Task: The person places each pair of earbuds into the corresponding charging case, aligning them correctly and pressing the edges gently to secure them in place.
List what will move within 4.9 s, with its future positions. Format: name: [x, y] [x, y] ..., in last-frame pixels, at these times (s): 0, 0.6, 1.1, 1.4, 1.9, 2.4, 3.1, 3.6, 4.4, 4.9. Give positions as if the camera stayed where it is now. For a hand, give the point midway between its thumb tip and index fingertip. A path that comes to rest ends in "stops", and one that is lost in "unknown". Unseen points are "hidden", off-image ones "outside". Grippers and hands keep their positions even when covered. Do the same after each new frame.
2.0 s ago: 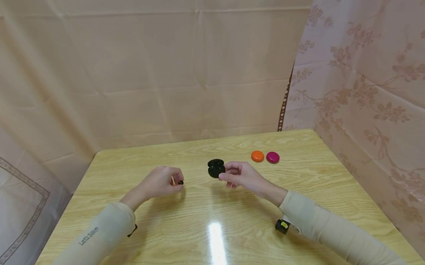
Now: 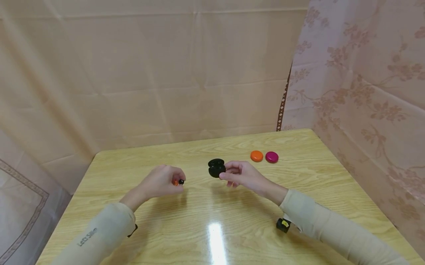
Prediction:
black earbud: [181, 182] [183, 183] [183, 183] [186, 181] [192, 176] [195, 171] [201, 167] [204, 167] [209, 168] hidden
left hand: [183, 184] [185, 185] [187, 186] [188, 184] [194, 178] [196, 173] [203, 169] [206, 170] [210, 169] [210, 169]

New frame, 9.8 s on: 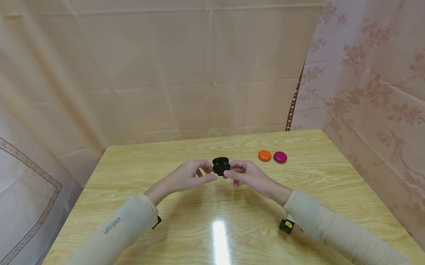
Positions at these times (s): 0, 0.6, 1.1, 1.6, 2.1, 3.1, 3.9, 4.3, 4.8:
black charging case: [221, 166] [221, 169] [220, 169] [221, 169] [220, 168] [224, 173] [227, 170] [230, 168] [240, 159]
left hand: [216, 175] [218, 182] [218, 179] [218, 178] [218, 178] [220, 184] [226, 178] [229, 176] [239, 164]
right hand: [225, 171] [226, 173] [225, 174] [225, 174] [226, 169] [227, 167] [230, 166] [233, 164] [242, 156]

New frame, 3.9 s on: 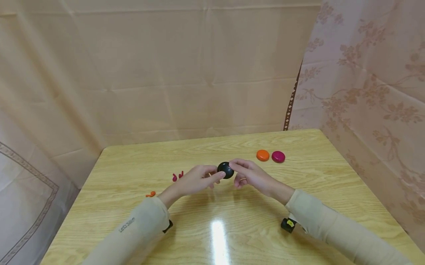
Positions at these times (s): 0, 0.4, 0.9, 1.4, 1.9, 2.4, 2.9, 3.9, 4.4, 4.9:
black charging case: [225, 170] [228, 167] [238, 159] [246, 158] [248, 159] [248, 158] [249, 159] [244, 152] stops
left hand: [224, 178] [227, 176] [237, 164] [245, 165] [246, 165] [246, 163] [245, 164] [260, 163] [258, 156] [256, 155]
right hand: [228, 166] [232, 163] [240, 155] [247, 153] [249, 154] [249, 153] [255, 154] [264, 152] [261, 155] [261, 156]

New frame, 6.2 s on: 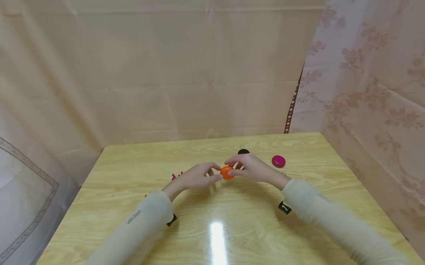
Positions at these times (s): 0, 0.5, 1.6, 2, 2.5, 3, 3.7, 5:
orange charging case: [227, 172] [218, 170] [216, 168] [215, 171] stops
left hand: [223, 174] [217, 176] [214, 171] [217, 179] stops
right hand: [228, 169] [218, 171] stops

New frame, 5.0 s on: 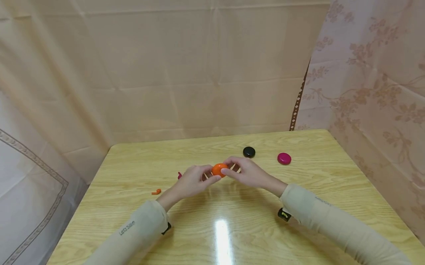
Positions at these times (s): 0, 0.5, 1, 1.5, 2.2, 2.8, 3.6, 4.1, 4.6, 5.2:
orange charging case: [220, 170] [222, 171] [222, 170] [222, 169] [224, 166] stops
left hand: [220, 179] [221, 181] [221, 180] [222, 179] [222, 179] [223, 179] [214, 171] [198, 165] [186, 169] [189, 182]
right hand: [222, 171] [224, 170] [225, 169] [225, 171] [227, 175] stops

